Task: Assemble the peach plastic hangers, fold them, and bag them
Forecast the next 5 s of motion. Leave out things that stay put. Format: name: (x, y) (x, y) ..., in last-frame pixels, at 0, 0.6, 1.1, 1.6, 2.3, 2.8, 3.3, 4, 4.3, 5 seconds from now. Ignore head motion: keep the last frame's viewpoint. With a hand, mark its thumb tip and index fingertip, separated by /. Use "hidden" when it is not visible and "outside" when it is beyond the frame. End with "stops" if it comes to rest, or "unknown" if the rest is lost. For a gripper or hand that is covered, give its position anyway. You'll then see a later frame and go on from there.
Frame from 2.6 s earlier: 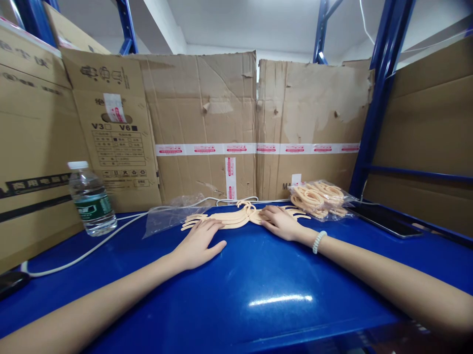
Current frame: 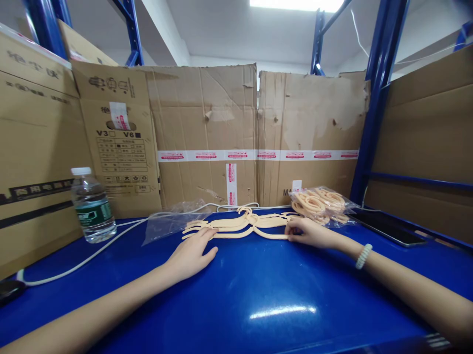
peach folding plastic hanger: (253, 228) (251, 218) (248, 220) (242, 225) (244, 225) (249, 254) (247, 260) (250, 252) (251, 252) (252, 258)
left hand: (213, 246)/(218, 231) (219, 244)/(218, 243) (216, 235)/(205, 220) (223, 247)/(224, 244) (220, 243)/(223, 240) (223, 245)/(220, 234) (232, 249)/(223, 226) (236, 264)/(238, 244) (239, 271)/(242, 241) (239, 271)/(241, 240)
right hand: (288, 237)/(288, 239) (286, 234)/(293, 231) (285, 237)/(290, 234) (284, 235)/(277, 234) (285, 229)/(273, 217) (280, 231)/(275, 225) (268, 265)/(258, 254) (273, 287)/(251, 243) (276, 291)/(250, 241) (274, 287)/(249, 246)

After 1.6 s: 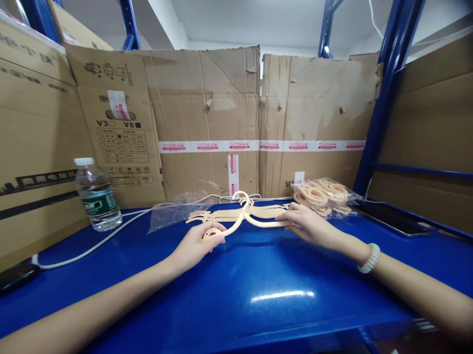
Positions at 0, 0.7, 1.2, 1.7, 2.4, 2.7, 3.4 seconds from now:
peach folding plastic hanger: (244, 215) (246, 215) (251, 242) (249, 248) (252, 240) (253, 240) (254, 246)
left hand: (226, 236)/(226, 233) (223, 232)/(225, 229) (225, 233)/(223, 224) (234, 237)/(225, 216) (238, 251)/(240, 233) (241, 257)/(244, 229) (242, 258)/(243, 228)
right hand: (285, 225)/(278, 224) (286, 219)/(275, 207) (282, 221)/(277, 215) (269, 253)/(260, 242) (274, 272)/(253, 231) (277, 276)/(252, 229) (275, 273)/(251, 234)

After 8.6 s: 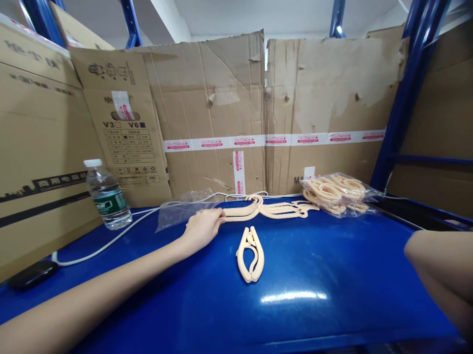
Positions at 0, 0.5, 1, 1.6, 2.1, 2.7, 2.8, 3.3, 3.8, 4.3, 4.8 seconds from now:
peach folding plastic hanger: (258, 209) (257, 204) (252, 199) (266, 187) (249, 211) (249, 214) (250, 214) (253, 217) (252, 222) (258, 257) (262, 249)
left hand: (222, 218)/(224, 220) (217, 214)/(219, 215) (214, 214)/(217, 215) (222, 227)/(218, 219) (230, 233)/(229, 218) (223, 222)/(219, 215) (223, 221)/(219, 215) (225, 222)/(221, 216) (225, 222)/(220, 215) (245, 242)/(238, 215) (248, 256)/(256, 239)

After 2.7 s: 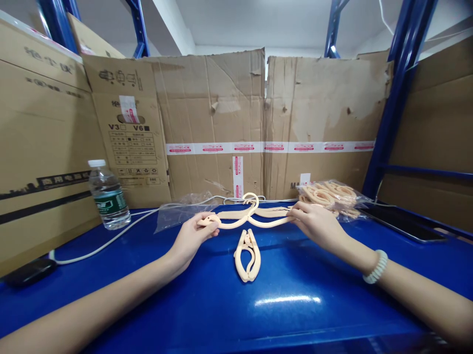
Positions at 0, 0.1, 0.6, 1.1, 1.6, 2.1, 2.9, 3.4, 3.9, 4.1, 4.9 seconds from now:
peach folding plastic hanger: (247, 257) (247, 257) (247, 257) (247, 257) (247, 257) (247, 257) (243, 256) (243, 252) (242, 249) stops
peach folding plastic hanger: (248, 217) (249, 217) (251, 219) (250, 224) (255, 257) (260, 249) (273, 244) (269, 252) (267, 248) stops
left hand: (223, 223)/(218, 217) (223, 223)/(218, 217) (225, 224)/(221, 218) (225, 223)/(219, 217) (244, 242)/(237, 217) (246, 255)/(254, 240) (241, 275)/(258, 237) (240, 274)/(257, 263) (241, 269)/(256, 257) stops
right hand: (292, 218)/(290, 219) (295, 217)/(291, 216) (290, 216)/(289, 207) (287, 218)/(283, 208) (271, 249)/(274, 246) (272, 258)/(256, 240) (276, 239)/(262, 229) (273, 276)/(260, 244) (272, 272)/(260, 239) (270, 268)/(259, 236) (275, 260)/(263, 229)

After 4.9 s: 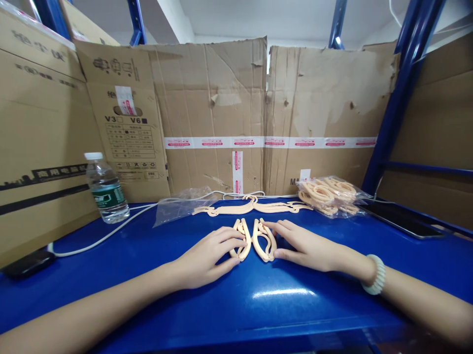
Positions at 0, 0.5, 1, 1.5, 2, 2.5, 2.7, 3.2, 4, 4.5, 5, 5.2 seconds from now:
peach folding plastic hanger: (253, 207) (253, 207) (253, 207) (253, 209) (256, 210) (256, 204) (259, 193) (254, 198) (251, 208) (248, 203) (256, 231) (254, 250)
left hand: (240, 258)/(254, 248) (223, 237)/(219, 235) (222, 225)/(217, 223) (221, 216)/(220, 222) (222, 221)/(221, 223) (223, 224)/(222, 220) (221, 220)/(221, 218) (219, 215)/(209, 201) (223, 219)/(224, 219) (222, 218)/(223, 219) (226, 220)/(225, 215) (233, 226)/(231, 218)
right hand: (273, 254)/(262, 223) (289, 223)/(280, 214) (289, 221)/(282, 206) (287, 222)/(281, 210) (288, 218)/(283, 218) (290, 212)/(289, 214) (292, 208)/(291, 207) (293, 213)/(287, 211) (294, 214)/(289, 215) (293, 213)/(283, 203) (292, 206)/(287, 202) (278, 226)/(285, 224)

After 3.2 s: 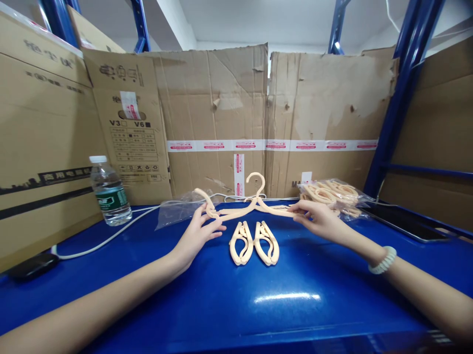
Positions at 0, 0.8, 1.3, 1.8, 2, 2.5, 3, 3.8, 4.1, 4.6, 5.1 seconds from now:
peach folding plastic hanger: (256, 201) (254, 211) (251, 206) (259, 234) (257, 253) (261, 252) (262, 250) (262, 254) (262, 263) (282, 230) (290, 244)
left hand: (221, 218)/(211, 204) (226, 222)/(226, 221) (224, 220)/(225, 222) (229, 223)/(228, 218) (236, 229)/(233, 221) (244, 243)/(230, 231) (250, 250)/(249, 233) (252, 254)/(252, 229) (253, 262)/(258, 234) (246, 248)/(249, 226) (253, 300)/(264, 254)
right hand: (295, 216)/(289, 214) (297, 217)/(291, 218) (295, 216)/(285, 206) (294, 209)/(289, 205) (281, 230)/(288, 227) (279, 255)/(262, 240) (282, 261)/(261, 241) (280, 255)/(266, 248) (286, 266)/(264, 253) (289, 230)/(280, 225) (302, 267)/(280, 235)

